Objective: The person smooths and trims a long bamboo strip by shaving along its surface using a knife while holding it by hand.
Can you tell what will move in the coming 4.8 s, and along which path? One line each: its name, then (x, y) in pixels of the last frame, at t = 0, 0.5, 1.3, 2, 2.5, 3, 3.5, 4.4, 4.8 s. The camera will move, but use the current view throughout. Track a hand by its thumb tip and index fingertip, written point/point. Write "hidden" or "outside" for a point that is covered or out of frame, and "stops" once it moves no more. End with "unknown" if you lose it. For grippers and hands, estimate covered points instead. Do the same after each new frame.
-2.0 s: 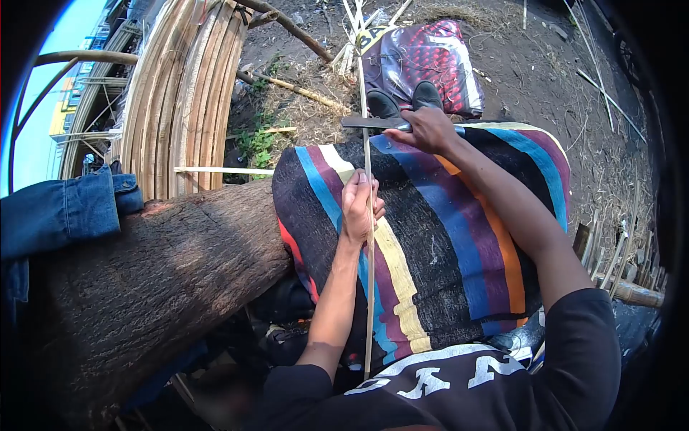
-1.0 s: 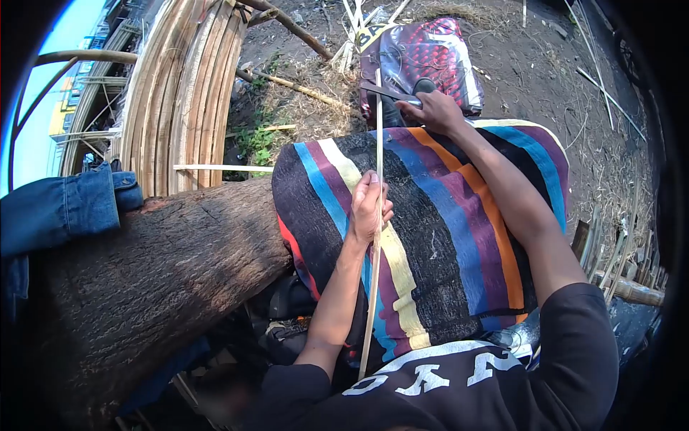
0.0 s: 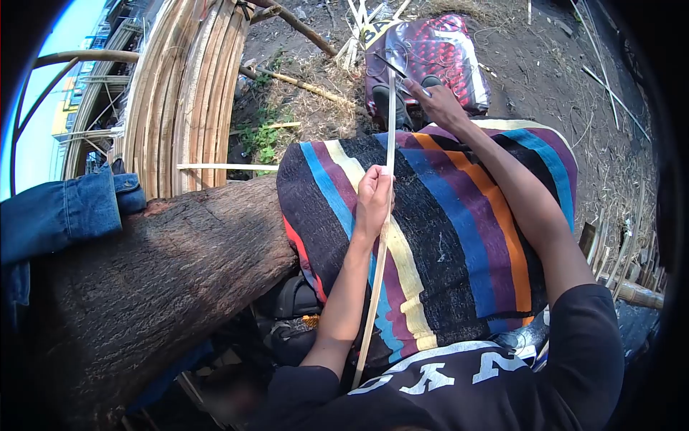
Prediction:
long thin bamboo strip: (386, 210) (377, 200) (394, 191) (393, 166) (413, 167) (375, 155) (379, 160) (384, 163) (373, 160)
metal knife: (411, 82) (388, 144) (417, 126) (442, 125) (438, 116) (426, 127) (415, 137) (417, 143) (410, 143)
left hand: (386, 169)/(389, 179) (372, 160)/(378, 163) (399, 171)/(396, 155) (386, 166)/(384, 151) (410, 169)/(419, 174) (370, 159)/(385, 155) (374, 155)/(382, 166) (377, 163)/(389, 173) (367, 160)/(378, 166)
right hand: (403, 97)/(424, 101) (385, 158)/(402, 144) (399, 136)/(410, 146) (420, 122)/(432, 138) (426, 116)/(429, 125) (422, 129)/(432, 156) (413, 141)/(421, 159) (411, 151)/(428, 163) (403, 153)/(423, 161)

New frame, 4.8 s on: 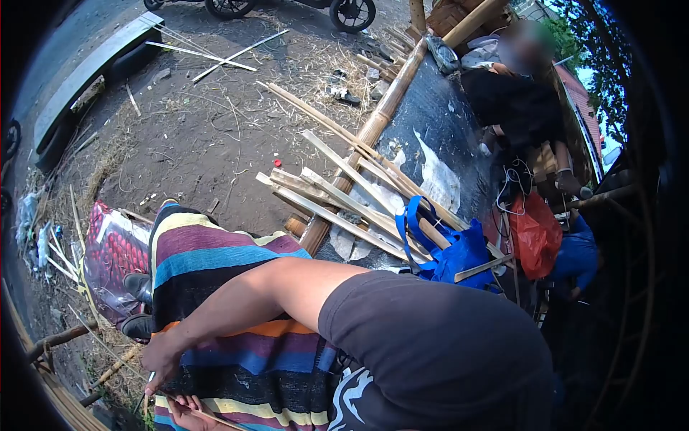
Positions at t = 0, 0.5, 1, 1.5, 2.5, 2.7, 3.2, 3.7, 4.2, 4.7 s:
long thin bamboo strip: (167, 395) (167, 394) (167, 394) (169, 394) (181, 402) (191, 410) (193, 415) (191, 412) (187, 421) (188, 419)
metal knife: (151, 378) (152, 378) (152, 378) (153, 379) (151, 379) (150, 378) (164, 390) (160, 381) (162, 385) (153, 370)
left hand: (167, 399)/(172, 394) (166, 400)/(173, 394) (168, 400)/(173, 396) (167, 398)/(171, 394) (167, 400)/(169, 392) (162, 406)/(172, 393) (171, 405)/(175, 401) (168, 405)/(176, 398) (164, 412)/(180, 413) (163, 411)/(169, 404)
right hand: (155, 393)/(169, 367) (156, 393)/(171, 366) (156, 392)/(170, 366) (156, 394)/(170, 368) (153, 395)/(160, 370) (153, 394)/(152, 371) (171, 404)/(164, 376) (167, 396)/(161, 367) (170, 400)/(161, 369) (162, 382)/(150, 358)

